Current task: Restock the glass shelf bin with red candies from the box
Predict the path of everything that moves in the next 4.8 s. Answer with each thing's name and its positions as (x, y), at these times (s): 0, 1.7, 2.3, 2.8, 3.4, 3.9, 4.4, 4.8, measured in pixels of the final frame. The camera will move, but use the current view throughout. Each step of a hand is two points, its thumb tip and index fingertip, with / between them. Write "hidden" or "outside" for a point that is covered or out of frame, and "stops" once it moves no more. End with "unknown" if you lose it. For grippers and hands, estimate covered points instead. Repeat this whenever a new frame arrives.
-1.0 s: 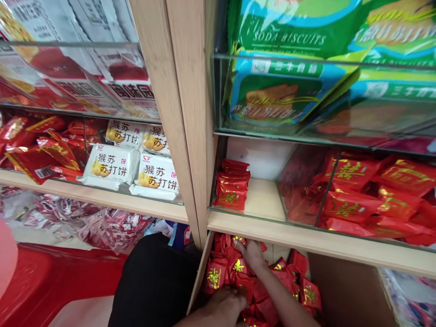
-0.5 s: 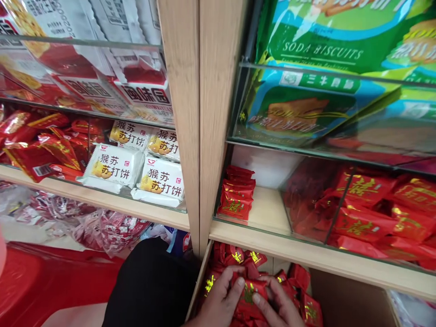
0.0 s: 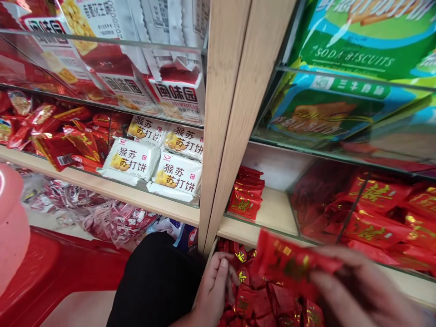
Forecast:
red candy packet with gold print: (293, 264) (246, 208) stops
red candy packet with gold print: hidden (247, 274) (246, 303) (250, 304) (289, 192) (271, 183) (273, 189) (274, 196)
left hand: (226, 260)/(234, 263) (250, 274)/(243, 268) (259, 292)/(250, 266) (247, 277)/(236, 292) (251, 282)/(244, 290) (256, 290)/(246, 297) (257, 299)/(251, 302) (254, 301)/(250, 301)
right hand: (309, 253)/(312, 237) (260, 271)/(259, 264) (265, 285)/(258, 289) (266, 288)/(254, 291) (304, 195)/(294, 179) (281, 176)/(276, 174) unknown

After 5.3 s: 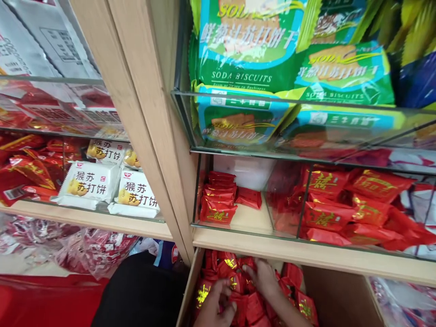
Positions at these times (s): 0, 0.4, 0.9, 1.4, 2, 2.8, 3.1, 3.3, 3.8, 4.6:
red candy packet with gold print: (236, 282) (239, 308) (241, 319) (245, 222) (225, 203) (244, 186) (243, 185) (244, 186) (240, 185) (240, 198)
left hand: (238, 300)/(232, 286) (235, 290)/(237, 291) (221, 293)/(230, 308) (211, 294)/(229, 310) (223, 295)/(232, 317) (227, 296)/(231, 317) (230, 298)/(233, 322) (231, 299)/(233, 324) (240, 302)/(232, 323) (242, 309)/outside
right hand: (248, 265)/(249, 261) (245, 293)/(244, 294) unknown

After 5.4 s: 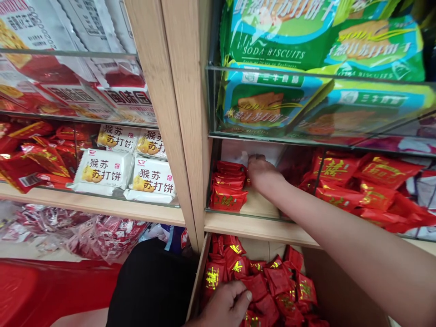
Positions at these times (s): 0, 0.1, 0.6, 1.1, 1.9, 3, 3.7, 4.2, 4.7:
red candy packet with gold print: (248, 180) (249, 181) (251, 185) (250, 180) (248, 174) (258, 183) stops
red candy packet with gold print: hidden hidden hidden hidden hidden hidden (248, 270) (251, 290) (256, 238)
left hand: (251, 292)/(245, 311) (251, 295)/(247, 312) (249, 313)/(252, 308) (250, 326)/(252, 314) outside/(251, 320) outside/(253, 325) (246, 279)/(239, 256) (250, 285)/(253, 278) (247, 289)/(250, 287)
right hand: (257, 167)/(252, 163) (259, 168)/(254, 164) (263, 187)/(253, 189) unknown

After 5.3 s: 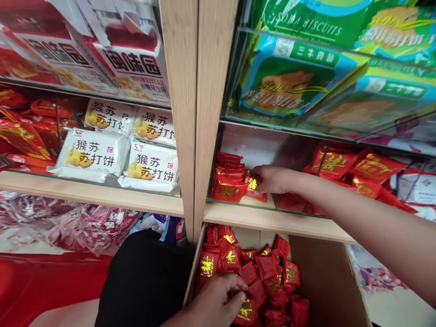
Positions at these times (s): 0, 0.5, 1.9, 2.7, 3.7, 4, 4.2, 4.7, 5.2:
red candy packet with gold print: (255, 186) (254, 190) (249, 170) (261, 170) stops
red candy packet with gold print: hidden hidden hidden (232, 260) (250, 285) (256, 216) (259, 183) (249, 170) (253, 171)
left hand: (242, 296)/(250, 296) (243, 307)/(250, 302) (243, 326)/(249, 313) (240, 307)/(243, 299) (235, 262)/(240, 283) (230, 261)/(244, 273) (239, 267)/(243, 285) (244, 275)/(243, 292) (245, 279)/(244, 295)
right hand: (258, 189)/(253, 179) (251, 197)/(245, 180) (257, 172)/(255, 158) (237, 253)/(235, 248) (257, 287)/(250, 267) unknown

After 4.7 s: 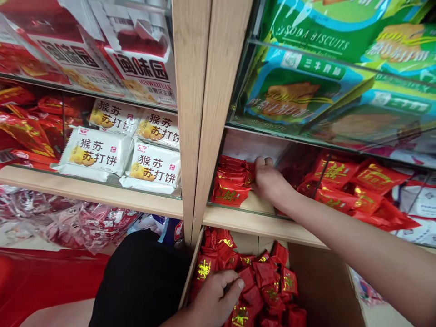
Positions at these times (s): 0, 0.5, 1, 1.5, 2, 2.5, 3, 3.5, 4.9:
red candy packet with gold print: (251, 174) (255, 175) (261, 179) stops
red candy packet with gold print: hidden hidden hidden (245, 268) (238, 254) (237, 272) (242, 281) (306, 198) (261, 185)
left hand: (242, 281)/(241, 298) (243, 285)/(241, 302) (242, 289)/(239, 308) (241, 272)/(237, 263) (236, 256)/(229, 239) (232, 253)/(229, 266) (229, 258)/(229, 274) (233, 276)/(242, 283) (224, 300)/(229, 306)
right hand: (253, 183)/(257, 169) (253, 183)/(259, 163) (260, 285)/(250, 279) (258, 268)/(256, 270) (257, 268)/(252, 255) (248, 260)/(245, 268) (256, 269)/(254, 277) (312, 203)/(306, 177) (249, 304)/(235, 280)

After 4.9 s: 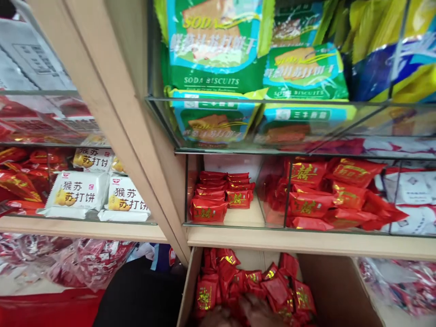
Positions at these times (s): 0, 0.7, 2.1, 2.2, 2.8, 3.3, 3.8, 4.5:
red candy packet with gold print: hidden (253, 300) (272, 211) (263, 203) (238, 202) (235, 201) (243, 204) (243, 204)
left hand: outside (243, 305)/(240, 282) (231, 283)/(237, 296) (236, 289)/(238, 302) (250, 322)/(246, 322) outside outside (237, 289)/(231, 277)
right hand: outside/(240, 305) (255, 315)/(255, 303) (280, 245)/(270, 221) (267, 217)/(261, 203) (242, 206)/(243, 193) (243, 206)/(240, 192) (247, 290)/(252, 306) (231, 268)/(235, 267)

